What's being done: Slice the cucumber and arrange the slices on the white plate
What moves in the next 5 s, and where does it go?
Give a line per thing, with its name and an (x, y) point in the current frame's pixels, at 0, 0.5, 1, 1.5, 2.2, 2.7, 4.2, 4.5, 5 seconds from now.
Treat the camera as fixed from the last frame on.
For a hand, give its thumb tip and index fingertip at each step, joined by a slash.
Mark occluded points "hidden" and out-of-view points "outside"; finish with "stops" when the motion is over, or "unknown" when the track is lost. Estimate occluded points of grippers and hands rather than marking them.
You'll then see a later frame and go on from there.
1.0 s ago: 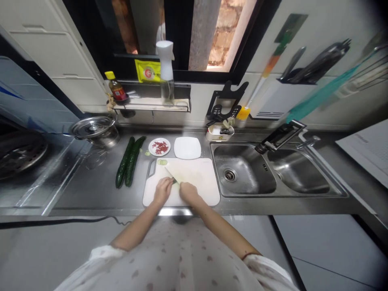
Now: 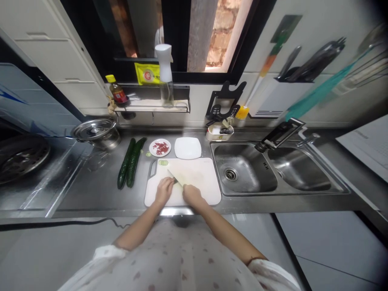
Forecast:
kitchen knife: (178, 179) (183, 185) (188, 193) (185, 185) (188, 189) (193, 184) stops
thin cucumber slice: hidden hidden hidden hidden (183, 179) (171, 171) (167, 164) stops
left hand: (172, 182)/(175, 181) (172, 182)/(175, 181) (172, 183)/(175, 180) (168, 181)/(170, 178) (185, 180)/(184, 179) (170, 170)/(170, 170) (167, 162)/(164, 162) stops
right hand: (187, 190)/(184, 190) (192, 196)/(190, 197) (198, 202)/(196, 203) (194, 197)/(195, 193) (194, 197)/(195, 188) (200, 195)/(202, 188) (200, 193)/(202, 186) stops

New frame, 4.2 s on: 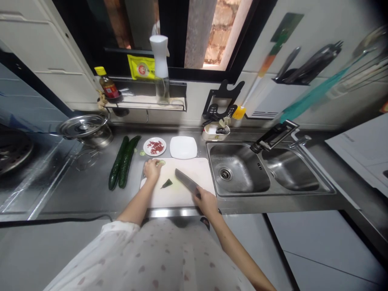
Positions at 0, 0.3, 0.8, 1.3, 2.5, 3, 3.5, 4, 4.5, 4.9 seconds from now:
kitchen knife: (188, 183) (188, 183) (188, 182) (185, 179) (174, 184) (174, 184) (172, 181) (169, 177) (174, 184) (172, 182)
left hand: (162, 162)/(159, 161) (163, 162)/(160, 162) (163, 162)/(159, 162) (160, 178)/(159, 177) (167, 184)/(170, 181) stops
right hand: (195, 194)/(197, 187) (195, 194)/(197, 187) (194, 193)/(195, 189) (192, 190)/(192, 191) (182, 192)/(182, 193) (182, 192)/(181, 192) (180, 191)/(178, 191) (177, 187)/(175, 186) (182, 195)/(180, 195) (181, 192)/(178, 192)

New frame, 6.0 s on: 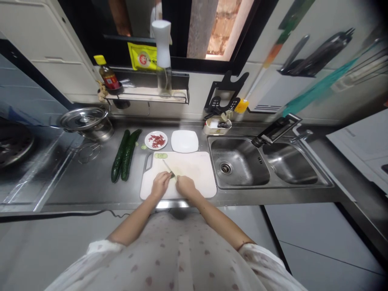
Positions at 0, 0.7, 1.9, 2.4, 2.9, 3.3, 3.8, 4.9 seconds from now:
kitchen knife: (171, 171) (173, 173) (171, 171) (172, 173) (175, 177) (170, 170) (172, 174) (181, 178)
right hand: (180, 181)/(178, 181) (181, 183)/(179, 183) (179, 181)/(178, 181) (180, 183)/(179, 183) (184, 187)/(182, 187) (178, 180)/(176, 180) (180, 182)/(178, 182) (190, 188)/(188, 188)

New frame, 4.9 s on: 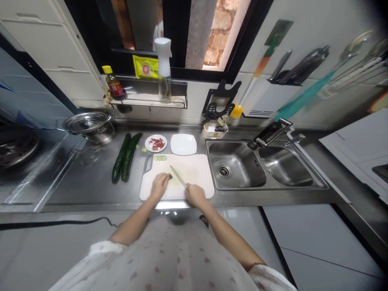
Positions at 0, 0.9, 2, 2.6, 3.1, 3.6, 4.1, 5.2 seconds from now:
kitchen knife: (180, 179) (180, 177) (181, 182) (183, 181) (187, 178) (189, 179) (188, 177) (185, 175)
thin cucumber slice: hidden (180, 175) (178, 174) (178, 171) (164, 164) (166, 158) stops
left hand: (168, 178)/(171, 176) (164, 176)/(166, 174) (177, 176)/(177, 172) (177, 171)/(176, 171) (164, 163)/(162, 164) (164, 157)/(164, 157) (165, 157)/(165, 156) (161, 172)/(163, 171)
right hand: (188, 189)/(187, 189) (189, 185)/(188, 186) (186, 189)/(187, 182) (189, 188)/(189, 181) (195, 188)/(197, 180) (197, 188)/(199, 181) (196, 187)/(198, 180) (193, 184)/(193, 181)

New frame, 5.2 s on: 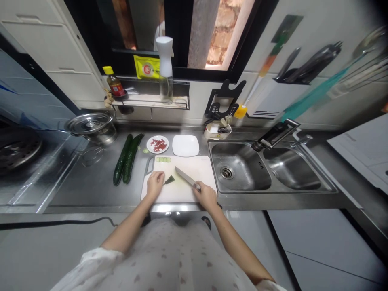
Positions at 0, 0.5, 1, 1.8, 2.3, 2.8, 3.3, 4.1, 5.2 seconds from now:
kitchen knife: (187, 178) (184, 178) (181, 178) (176, 178) (175, 177) (172, 174) (176, 179) (172, 175) (173, 177)
left hand: (163, 174)/(164, 173) (168, 177)/(170, 176) (170, 179)/(172, 177) stops
right hand: (195, 187)/(196, 184) (192, 187)/(192, 186) (187, 186)/(188, 189) (182, 186)/(183, 189) (182, 186)/(182, 187) (180, 183)/(179, 184) (183, 189)/(183, 190) (179, 184)/(179, 184) (181, 186)/(180, 187)

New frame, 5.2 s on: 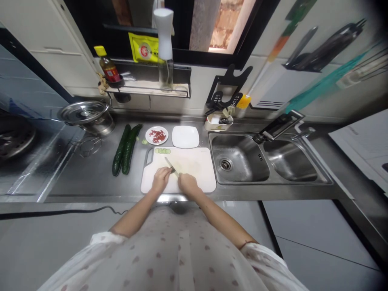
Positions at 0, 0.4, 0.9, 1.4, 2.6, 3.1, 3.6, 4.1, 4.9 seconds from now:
kitchen knife: (173, 168) (171, 165) (173, 168) (171, 166) (169, 163) (173, 165) (174, 166) (169, 164) (180, 177)
right hand: (181, 178)/(180, 178) (179, 175)/(177, 176) (181, 177)/(179, 178) (179, 175)/(177, 176) (177, 172)/(175, 174) (180, 177)/(178, 177) (181, 178)/(178, 178) (176, 172)/(174, 173) (187, 187)/(186, 187)

